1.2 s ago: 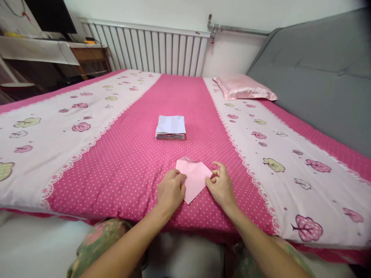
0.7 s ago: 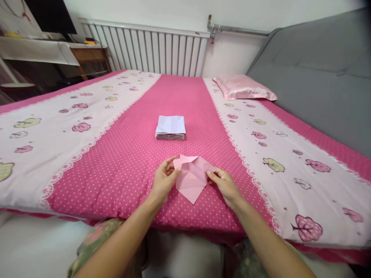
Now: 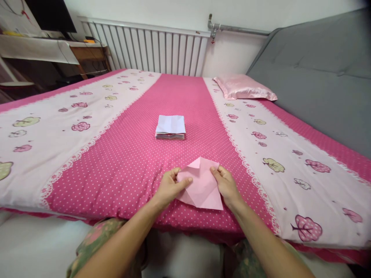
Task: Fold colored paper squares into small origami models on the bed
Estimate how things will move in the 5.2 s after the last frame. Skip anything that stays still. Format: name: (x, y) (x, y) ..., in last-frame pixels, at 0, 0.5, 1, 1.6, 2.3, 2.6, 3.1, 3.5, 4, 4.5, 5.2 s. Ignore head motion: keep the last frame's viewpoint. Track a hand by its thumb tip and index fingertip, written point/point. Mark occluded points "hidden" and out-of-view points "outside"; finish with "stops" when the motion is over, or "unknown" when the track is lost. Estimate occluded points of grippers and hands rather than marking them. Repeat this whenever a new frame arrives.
pink origami paper: (201, 185) (201, 185) (200, 183) (199, 182) (202, 178) (197, 181) (198, 183) (200, 183) (199, 181) (198, 170) (199, 171)
left hand: (194, 178)/(190, 176) (191, 183)/(192, 185) (207, 190)/(199, 171) (201, 195)/(191, 169) (195, 193)/(192, 169) (200, 195)/(191, 169) (198, 203)/(186, 170) (182, 206)/(188, 176) (176, 196)/(185, 177) (184, 172)/(180, 175) (199, 184)/(197, 169)
right hand: (211, 166)/(206, 168) (208, 170)/(211, 165) (211, 171)/(212, 163) (197, 175)/(197, 156) (185, 186)/(186, 168) (190, 183)/(193, 167) (208, 181)/(208, 167) (222, 183)/(215, 170) (220, 184)/(212, 178) (212, 177)/(215, 181) (215, 174)/(213, 163)

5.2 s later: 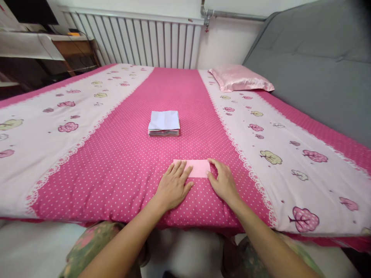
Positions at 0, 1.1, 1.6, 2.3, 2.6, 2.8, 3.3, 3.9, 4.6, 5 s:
pink origami paper: (194, 168) (194, 166) (192, 164) (198, 183) (198, 185) (198, 191) (196, 189) (200, 175) (196, 179) (200, 187)
left hand: (194, 182)/(192, 167) (181, 172)/(183, 162) (189, 173)/(197, 171) (196, 183)/(200, 188) (192, 183)/(197, 186) (190, 183)/(195, 184) (185, 179)/(194, 176) (188, 174)/(200, 181) (198, 185)/(199, 192) (202, 193)/(201, 200)
right hand: (210, 171)/(208, 159) (203, 176)/(211, 155) (205, 175)/(208, 153) (200, 182)/(197, 171) (200, 182)/(198, 175) (199, 183)/(194, 178) (208, 197)/(189, 180) (202, 175)/(198, 179) (201, 175)/(200, 178) (199, 178)/(200, 181)

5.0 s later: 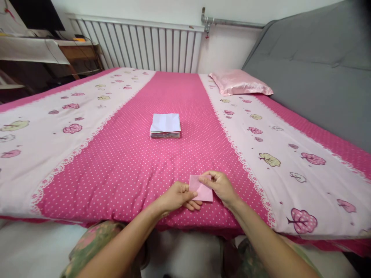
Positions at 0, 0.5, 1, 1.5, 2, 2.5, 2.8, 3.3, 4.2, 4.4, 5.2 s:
pink origami paper: (201, 188) (198, 184) (199, 181) (186, 176) (185, 173) (186, 173) (187, 171) (189, 171) (196, 183) (200, 186) (195, 172)
left hand: (202, 194)/(201, 200) (200, 191)/(201, 195) (190, 176)/(199, 182) (185, 174)/(189, 169) (185, 174)/(192, 171) (196, 188)/(199, 177) (194, 182)/(196, 180) (190, 178)/(191, 178) (188, 183)/(194, 180) (185, 183)/(193, 179) (187, 186)/(195, 177)
right hand: (200, 179)/(200, 182) (204, 174)/(200, 168) (201, 183)/(198, 179) (199, 187)/(196, 187) (198, 186)/(196, 181) (199, 179)/(205, 178) (199, 181)/(200, 176) (198, 183)/(202, 184) (204, 182)/(198, 169) (205, 185)/(199, 181) (203, 185)/(201, 181)

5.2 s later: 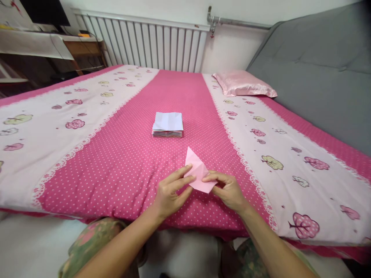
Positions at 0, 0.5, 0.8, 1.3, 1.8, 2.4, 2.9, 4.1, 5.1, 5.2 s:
pink origami paper: (198, 172) (196, 170) (194, 170) (195, 174) (195, 177) (200, 184) (201, 185) (201, 187) (196, 185) (195, 187)
left hand: (189, 186)/(197, 177) (190, 183)/(195, 177) (190, 182)/(187, 165) (192, 178)/(190, 173) (192, 175)/(191, 178) (196, 178)/(198, 179) (196, 179)/(199, 179) (211, 204)/(198, 173) (187, 185)/(190, 176) (188, 184)/(191, 177)
right hand: (205, 185)/(203, 181) (203, 181)/(207, 183) (201, 182)/(203, 171) (199, 184)/(203, 181) (196, 184)/(200, 189) (208, 174)/(207, 172) (210, 173)/(206, 174) (198, 188)/(197, 178) (197, 184)/(192, 174) (197, 184)/(193, 173)

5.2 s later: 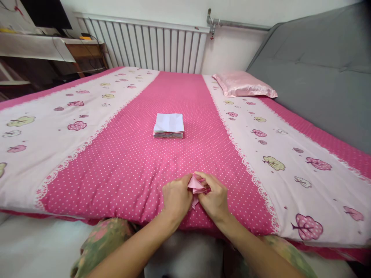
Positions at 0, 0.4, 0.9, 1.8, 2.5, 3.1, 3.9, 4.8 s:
left hand: (190, 185)/(192, 178) (183, 186)/(190, 183) (181, 191)/(194, 185) (190, 216)/(201, 205) (185, 209)/(190, 193) (185, 196)/(190, 189) (186, 186)/(183, 189) (183, 195)/(195, 192)
right hand: (199, 185)/(194, 174) (201, 186)/(194, 178) (206, 191)/(192, 180) (196, 205)/(191, 181) (196, 210)/(193, 183) (203, 202)/(197, 187) (204, 188)/(203, 188) (205, 200)/(196, 188)

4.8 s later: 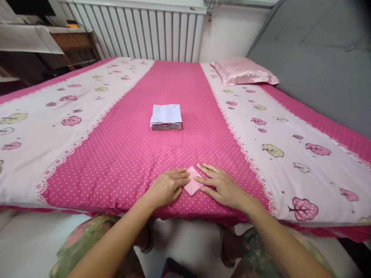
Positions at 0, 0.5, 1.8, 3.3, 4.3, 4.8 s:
left hand: (181, 185)/(193, 181) (178, 187)/(189, 178) (192, 179)/(187, 164) (197, 181)/(196, 182) (195, 181)/(194, 180) (197, 184)/(196, 185)
right hand: (202, 189)/(193, 177) (204, 188)/(200, 177) (200, 182)/(198, 167) (201, 180)/(201, 170) (202, 180)/(202, 181) (198, 182)/(200, 184)

